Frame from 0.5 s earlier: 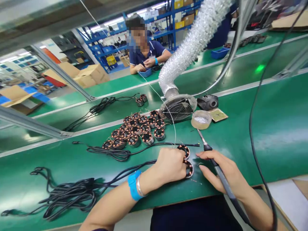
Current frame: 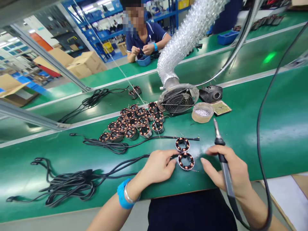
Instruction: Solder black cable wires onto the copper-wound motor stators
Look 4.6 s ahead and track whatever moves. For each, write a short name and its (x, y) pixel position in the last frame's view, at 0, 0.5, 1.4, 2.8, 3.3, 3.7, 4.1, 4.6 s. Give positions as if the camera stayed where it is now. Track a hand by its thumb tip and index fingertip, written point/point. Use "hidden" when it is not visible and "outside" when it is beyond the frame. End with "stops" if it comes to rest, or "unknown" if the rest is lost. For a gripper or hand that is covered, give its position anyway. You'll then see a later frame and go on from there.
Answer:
soldering iron: (224, 167) (222, 186) (210, 166) (208, 162) (208, 162) (208, 162) (218, 161) (207, 148)
copper-wound stator: (186, 161) (198, 179) (194, 165) (193, 157) (192, 158) (193, 158) stops
bundled black power cable: (71, 185) (71, 185) (74, 185) (78, 183) (74, 185) (73, 186) (68, 190) (68, 190)
left hand: (172, 162)/(179, 156) (176, 165)/(183, 168) (181, 148)/(179, 158) (188, 153)/(182, 163) (182, 165)/(178, 171) (181, 161)/(178, 165) (171, 134)/(170, 134) (163, 146)/(162, 147)
right hand: (203, 158)/(206, 152) (197, 185)/(206, 174) (197, 173)/(195, 160) (192, 165)/(195, 154) (192, 165)/(194, 155) (193, 165)/(195, 155) (199, 160)/(203, 148) (188, 138)/(194, 129)

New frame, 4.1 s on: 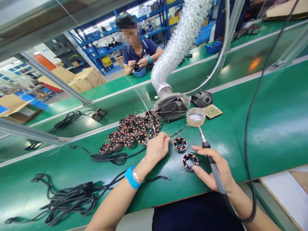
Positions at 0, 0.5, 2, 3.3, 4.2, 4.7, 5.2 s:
soldering iron: (212, 163) (200, 151) (194, 166) (191, 165) (188, 166) (186, 166) (185, 165)
copper-wound stator: (191, 162) (190, 162) (187, 164) (186, 168) (179, 167) (176, 167) (179, 165)
bundled black power cable: (72, 201) (72, 201) (55, 206) (45, 208) (25, 225) (57, 202) (68, 195)
left hand: (168, 140)/(168, 140) (161, 152)/(160, 153) (170, 164)/(170, 178) (173, 168)/(173, 170) (178, 174)/(178, 170) (173, 162)/(169, 169) (173, 160)/(171, 166)
right hand: (194, 163)/(197, 151) (182, 143)/(187, 134) (176, 165)/(176, 158) (176, 163)/(177, 156) unknown

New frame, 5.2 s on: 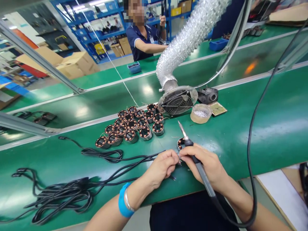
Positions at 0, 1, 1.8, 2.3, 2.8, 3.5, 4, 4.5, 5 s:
soldering iron: (196, 162) (245, 187) (238, 174) (237, 185) (241, 186) (239, 184) stops
copper-wound stator: (190, 161) (197, 157) stops
bundled black power cable: (65, 196) (72, 195) (74, 191) (77, 189) (77, 190) (78, 188) stops
left hand: (181, 156)/(177, 163) (182, 156)/(179, 162) (182, 151)/(179, 156) stops
right hand: (187, 155)/(181, 156) (218, 173)/(211, 157) (210, 162)/(206, 157) (208, 168)/(200, 161) (212, 169)/(206, 162) (213, 169)/(207, 161) (212, 169)/(206, 161) (210, 168)/(202, 161) (212, 169)/(205, 161)

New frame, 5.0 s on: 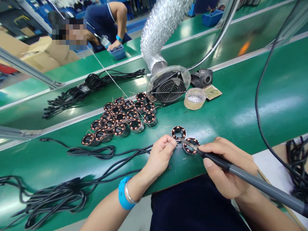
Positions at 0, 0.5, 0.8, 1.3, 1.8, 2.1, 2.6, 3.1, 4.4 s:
soldering iron: (236, 171) (235, 170) (235, 170) (209, 152) (217, 157) (234, 173) (233, 171) (195, 155) (232, 159)
bundled black power cable: (54, 198) (54, 198) (56, 196) (55, 195) (51, 196) (52, 197) (51, 198) (46, 200) (53, 195)
left hand: (177, 141)/(174, 147) (177, 141)/(174, 147) (176, 141)/(174, 148) (178, 150)/(178, 154) (177, 144)/(174, 151) (177, 144)/(173, 151) (176, 145)/(172, 151) (177, 151)/(174, 156) (175, 142)/(174, 148)
right hand: (207, 158)/(200, 150) (206, 159)/(200, 151) (206, 157)/(200, 149) (194, 142)/(188, 137) (196, 146)/(188, 134) (211, 163)/(197, 154) (207, 158)/(193, 150) (180, 147)/(172, 146) (204, 152)/(198, 146)

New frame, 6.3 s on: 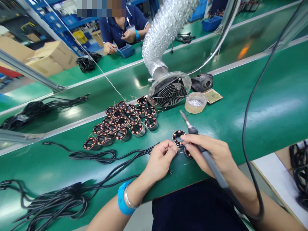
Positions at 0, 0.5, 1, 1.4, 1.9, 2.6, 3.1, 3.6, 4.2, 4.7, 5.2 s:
soldering iron: (207, 156) (203, 158) (204, 157) (249, 178) (246, 178) (255, 185) (223, 166) (207, 167) (205, 166) (207, 166) (214, 173)
left hand: (177, 146)/(176, 153) (179, 146)/(176, 154) (178, 148)/(176, 157) (178, 149)/(177, 157) (179, 148)/(177, 158) (179, 148)/(177, 158) (179, 149)/(178, 161) (181, 151)/(179, 161) (182, 152)/(181, 163) (180, 153)/(179, 165) (184, 149)/(176, 160)
right hand: (189, 146)/(182, 140) (188, 150)/(181, 147) (190, 148)/(184, 145) (216, 165)/(206, 152) (216, 166)/(206, 160) (223, 171)/(215, 161) (200, 152)/(195, 146) (191, 156)/(185, 154) (190, 156)/(184, 153) (191, 156)/(186, 155) (192, 162)/(191, 156)

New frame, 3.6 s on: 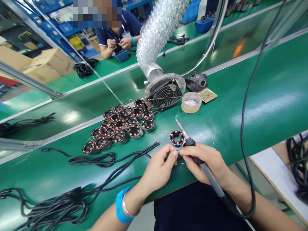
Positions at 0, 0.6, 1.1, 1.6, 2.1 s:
soldering iron: (202, 164) (200, 164) (203, 164) (209, 170) (204, 157)
right hand: (188, 154)/(181, 153) (186, 155)/(180, 152) (187, 155)/(182, 154) (189, 161)/(187, 154) (189, 149)/(186, 148)

